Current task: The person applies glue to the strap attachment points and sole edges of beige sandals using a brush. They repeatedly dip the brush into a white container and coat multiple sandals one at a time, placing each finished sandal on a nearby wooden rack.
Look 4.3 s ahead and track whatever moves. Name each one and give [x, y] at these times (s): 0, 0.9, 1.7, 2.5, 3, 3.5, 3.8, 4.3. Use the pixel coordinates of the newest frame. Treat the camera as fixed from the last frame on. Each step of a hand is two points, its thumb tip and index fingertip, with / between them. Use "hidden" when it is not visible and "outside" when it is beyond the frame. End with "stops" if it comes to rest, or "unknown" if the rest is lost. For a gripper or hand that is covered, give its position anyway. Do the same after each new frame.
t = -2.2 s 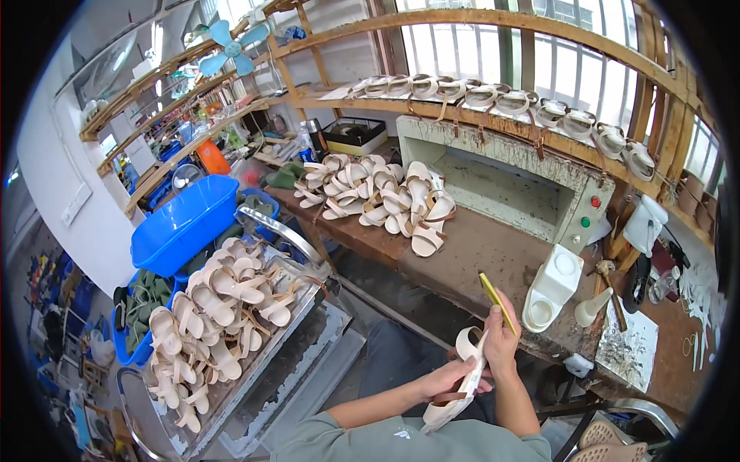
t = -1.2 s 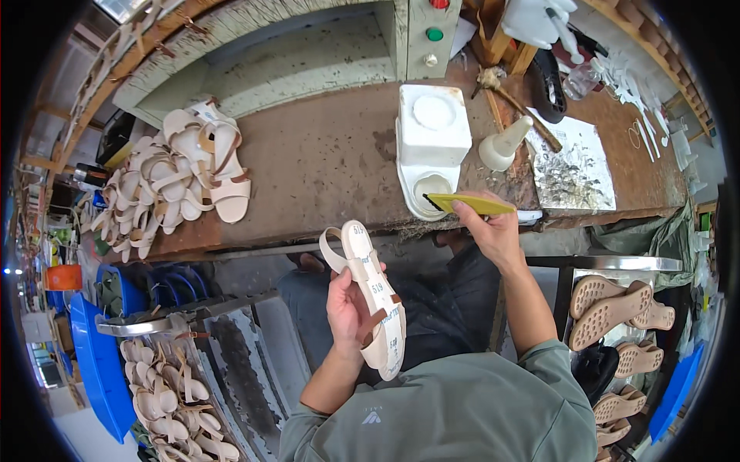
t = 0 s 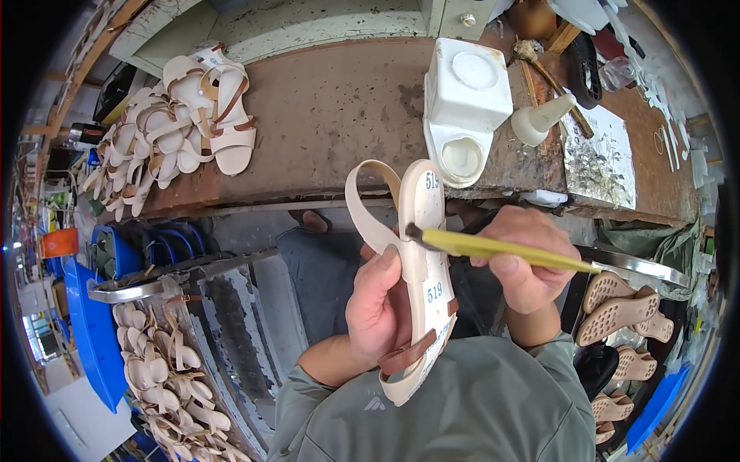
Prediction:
yellow glue brush: [499, 248] [528, 306] [509, 366] [512, 396] [517, 383] [544, 337] [526, 290] [487, 277]
beige sandal with brown strap: [416, 283] [442, 330] [446, 338] [437, 354] [428, 365] [418, 368] [326, 317] [340, 278]
left hand: [380, 252]/[432, 227] [411, 299]/[459, 266] [410, 309]/[456, 259] [404, 332]/[449, 272] [394, 346]/[450, 307] [374, 345]/[425, 285] [266, 308]/[293, 232] [374, 349]/[393, 319]
right hand: [486, 258]/[493, 237] [519, 313]/[529, 297] [491, 371]/[510, 363] [500, 401]/[509, 388] [502, 383]/[514, 377] [521, 333]/[541, 331] [535, 271]/[518, 266] [463, 288]/[462, 290]

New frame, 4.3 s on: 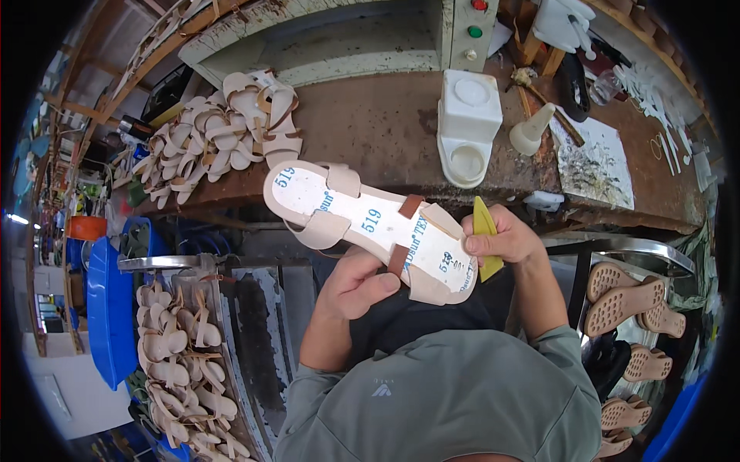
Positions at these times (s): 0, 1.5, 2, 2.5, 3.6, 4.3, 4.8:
yellow glue brush: [486, 238] [508, 173] [490, 174] [487, 203] [500, 336] [522, 264] [505, 232]
beige sandal with brown strap: [370, 229] [353, 172] [370, 175] [393, 185] [389, 241] [387, 227] [339, 236]
left hand: [393, 281]/[410, 261] [373, 184]/[378, 178] [382, 192]/[388, 194] [394, 233]/[418, 207] [389, 306]/[412, 238] [419, 320]/[412, 314] [432, 291]/[417, 287]
right hand: [466, 244]/[467, 253] [499, 172]/[496, 168] [480, 172]/[479, 171] [480, 207]/[476, 199] [490, 350]/[496, 330] [515, 288]/[511, 258] [497, 241]/[494, 223]

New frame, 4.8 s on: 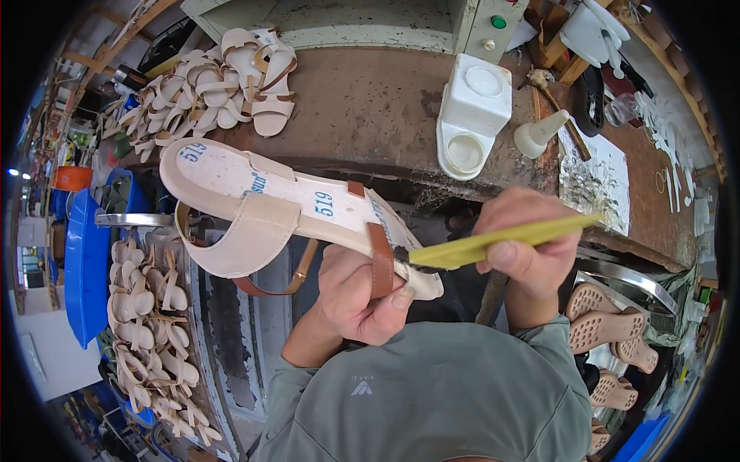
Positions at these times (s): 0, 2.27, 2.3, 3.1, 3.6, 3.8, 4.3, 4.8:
yellow glue brush: [499, 241] [444, 324] [419, 347] [487, 362] [471, 366] [481, 353] [436, 349] [424, 326]
beige sandal with brown strap: [310, 214] [343, 260] [342, 260] [349, 251] [363, 247] [356, 248] [326, 258] [310, 262]
left hand: [405, 290]/[389, 282] [364, 301]/[365, 283] [369, 305]/[370, 286] [347, 291]/[343, 268] [339, 295]/[328, 269] [341, 291]/[331, 269] [356, 291]/[355, 263] [343, 285]/[335, 263]
right hand: [488, 250]/[488, 228] [454, 323]/[435, 297] [416, 356]/[401, 337] [488, 390]/[483, 368] [457, 362]/[456, 347] [466, 350]/[464, 335] [417, 352]/[415, 336] [401, 341]/[399, 312]

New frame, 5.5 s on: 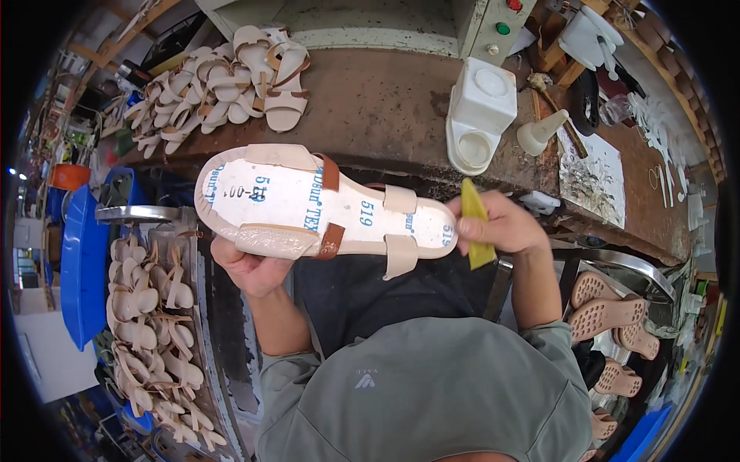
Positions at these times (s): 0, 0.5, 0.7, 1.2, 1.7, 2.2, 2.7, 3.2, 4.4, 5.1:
yellow glue brush: [476, 224] [465, 215] [461, 219] [511, 164] [504, 162] [500, 186] [500, 247] [503, 294] [527, 288] [494, 328]
beige sandal with brown strap: [326, 210] [350, 140] [362, 139] [371, 166] [399, 165] [426, 173] [424, 201] [417, 221] [424, 237] [403, 226]
left hand: [294, 250]/[274, 220] [362, 202]/[342, 143] [394, 202]/[389, 146] [363, 189]/[372, 190] [394, 189]/[398, 204] [430, 242]/[425, 245] [428, 283]/[425, 282] [419, 311]/[415, 303] [433, 341]/[414, 333] [387, 313]/[389, 311]
right hand: [455, 223]/[445, 230] [448, 189]/[445, 214] [448, 191]/[440, 212] [505, 162]/[502, 157] [496, 160]/[494, 161] [493, 197]/[497, 177] [484, 256]/[497, 236] [489, 302]/[496, 283] [506, 293]/[519, 276] [479, 329]/[484, 318]

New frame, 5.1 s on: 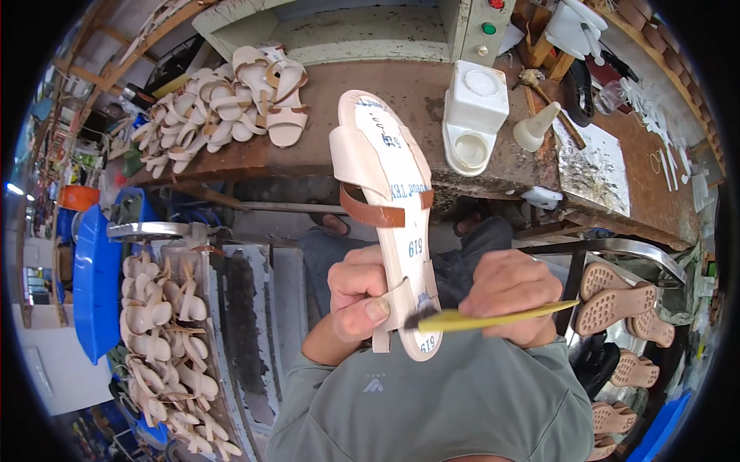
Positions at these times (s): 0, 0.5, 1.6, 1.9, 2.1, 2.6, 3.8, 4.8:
yellow glue brush: [491, 318] [501, 228] [397, 162] [382, 102] [357, 61] [282, 35] [276, 26] [317, 10]
beige sandal with brown strap: [393, 225] [354, 210] [213, 134] [113, 109] [99, 111] [51, 177] [71, 99] [126, 43]
left hand: [382, 308]/[387, 309] [335, 286]/[350, 286] [265, 191]/[274, 182] [145, 160]/[148, 147] [130, 155]/[137, 146] [77, 221]/[82, 209] [75, 128]/[79, 123] [124, 63]/[128, 61]
right hand: [476, 321]/[479, 308] [486, 234]/[482, 217] [374, 151]/[379, 158] [361, 90]/[368, 102] [330, 51]/[336, 61] [248, 34]/[264, 42] [259, 30]/[266, 37] [304, 3]/[312, 14]

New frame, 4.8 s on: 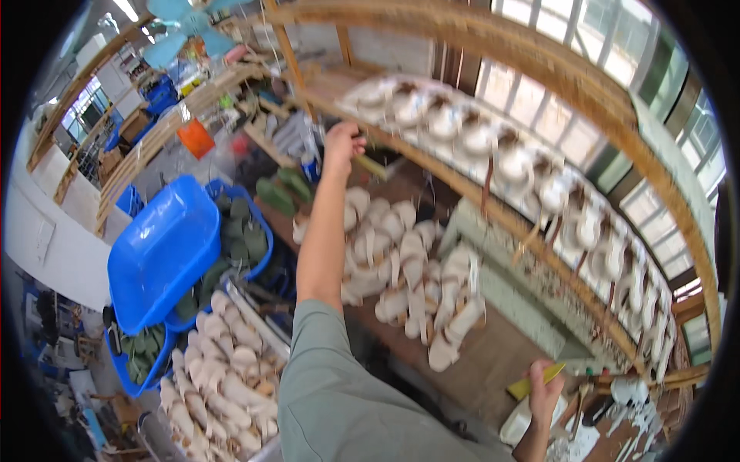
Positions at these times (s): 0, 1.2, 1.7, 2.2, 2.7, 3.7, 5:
yellow glue brush: [535, 381] [503, 456] [495, 457] outside [492, 452] [520, 446] [534, 455]
beige sandal with brown strap: [247, 421] [247, 421] [260, 417] outside outside [492, 452] outside
metal cart loaded with sandals: [231, 387] [246, 383] [254, 368] stops
left hand: [354, 126]/[358, 125] [339, 316]/[319, 308] [278, 376]/[271, 369] outside outside [469, 432]/[483, 431] [471, 446]/[482, 449]
right hand: [537, 365]/[532, 366] [513, 458]/[510, 449] outside/[499, 452] outside [482, 452]/[501, 448] [517, 445]/[520, 441] [539, 455]/[535, 453]

